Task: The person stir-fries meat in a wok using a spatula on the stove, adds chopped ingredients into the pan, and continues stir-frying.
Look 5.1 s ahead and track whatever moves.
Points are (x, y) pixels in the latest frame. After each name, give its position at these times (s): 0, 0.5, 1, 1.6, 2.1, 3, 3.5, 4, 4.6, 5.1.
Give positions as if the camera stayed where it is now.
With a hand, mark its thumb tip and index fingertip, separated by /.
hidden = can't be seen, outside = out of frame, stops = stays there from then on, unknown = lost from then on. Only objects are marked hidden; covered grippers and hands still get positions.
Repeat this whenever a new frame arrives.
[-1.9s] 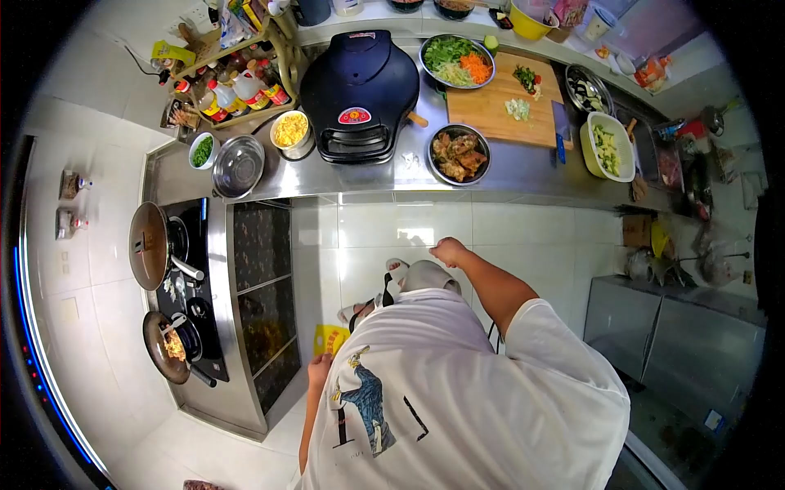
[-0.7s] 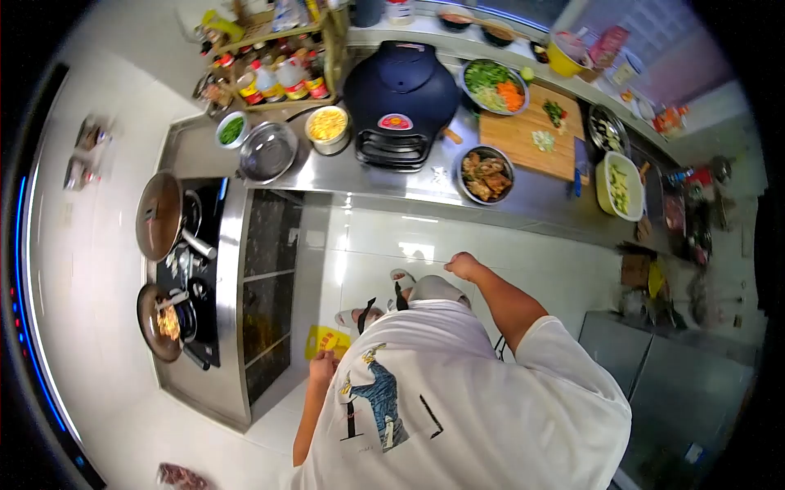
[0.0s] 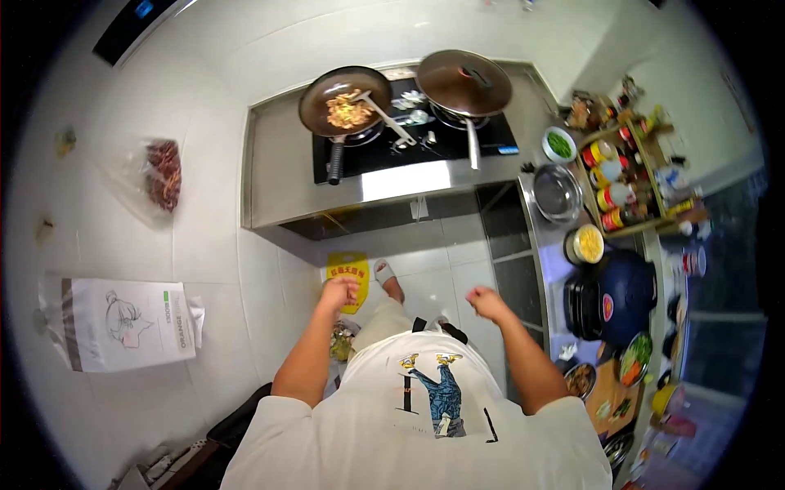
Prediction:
metal spatula: (383, 115) (374, 108) (351, 121) (347, 107) (351, 96) (345, 104) (358, 108) (349, 109) (368, 102) (357, 82)
left hand: (351, 281)/(355, 279) (336, 157)/(346, 167) stops
right hand: (467, 295)/(471, 300) (393, 132)/(407, 116) (376, 129)/(379, 126) (366, 116)/(369, 114) (365, 103)/(368, 102) (362, 112)/(364, 110) (378, 108)/(379, 107) (358, 106)/(360, 105) (394, 95)/(394, 94) (370, 91)/(372, 90)

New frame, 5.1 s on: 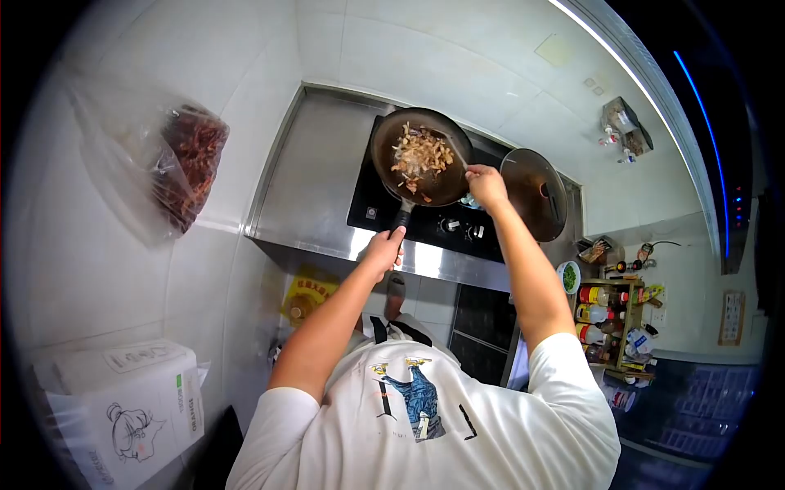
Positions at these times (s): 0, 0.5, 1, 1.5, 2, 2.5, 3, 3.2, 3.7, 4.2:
metal spatula: (455, 151) (469, 205) (471, 158) (454, 160) (432, 165) (471, 184) (457, 162) (448, 144) (443, 164) (434, 170)
right hand: (467, 174)/(466, 171) (502, 220)/(499, 215) (484, 189)/(481, 187) (464, 182)/(458, 180) (445, 176)/(444, 173) (510, 208)/(505, 199) (481, 184)/(479, 180) (461, 162)/(461, 158) (455, 189)/(454, 183) (453, 192)/(453, 184)

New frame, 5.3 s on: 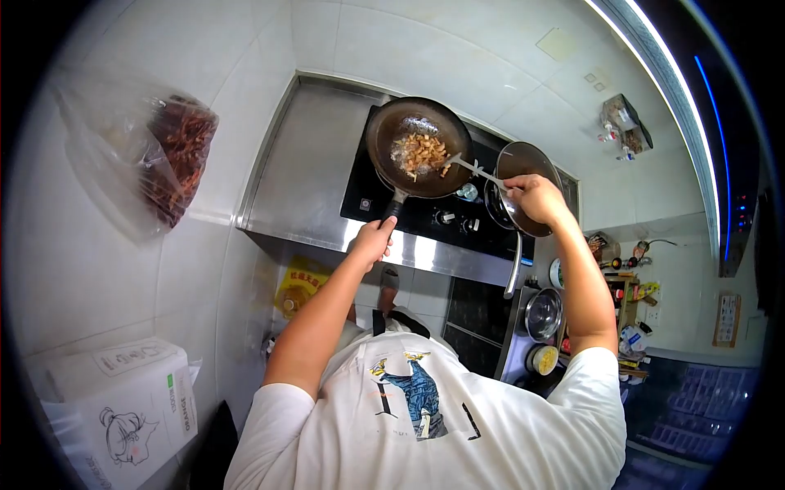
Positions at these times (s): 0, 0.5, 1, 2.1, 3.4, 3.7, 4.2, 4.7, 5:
metal spatula: (475, 170) (462, 156) (443, 175) (448, 189) (446, 163) (437, 157) (438, 206) stops
right hand: (511, 192)/(507, 183) (484, 184)/(483, 179) (466, 201)/(466, 194) (475, 218)/(475, 212) (456, 197)/(459, 190) (442, 189)/(451, 186) (436, 303)/(435, 298) (480, 467)/(476, 465) outside

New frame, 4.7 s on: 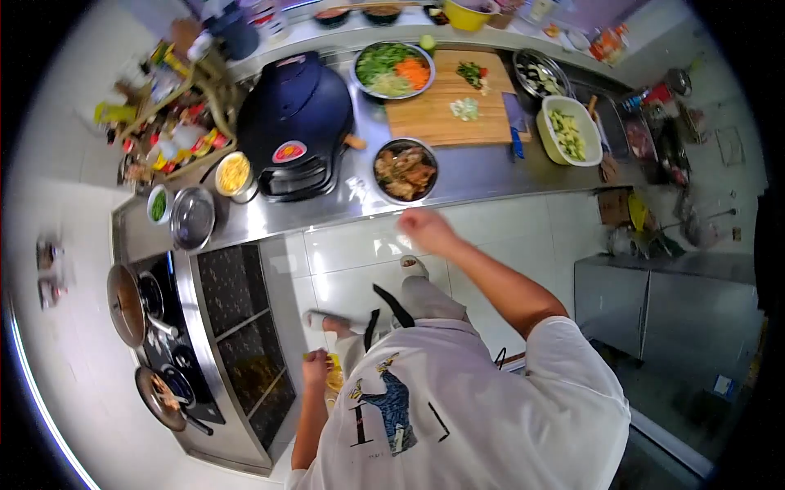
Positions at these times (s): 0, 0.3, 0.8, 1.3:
cleaver with blue handle: (515, 120) (524, 103) (521, 85) (517, 91)
left hand: (322, 350)/(327, 353) (404, 257)/(403, 260) (475, 139)/(459, 110) (488, 118)/(470, 87)
right hand: (401, 226)/(403, 227) (505, 145)/(514, 139) (516, 131)/(520, 132) (510, 142)/(510, 150)

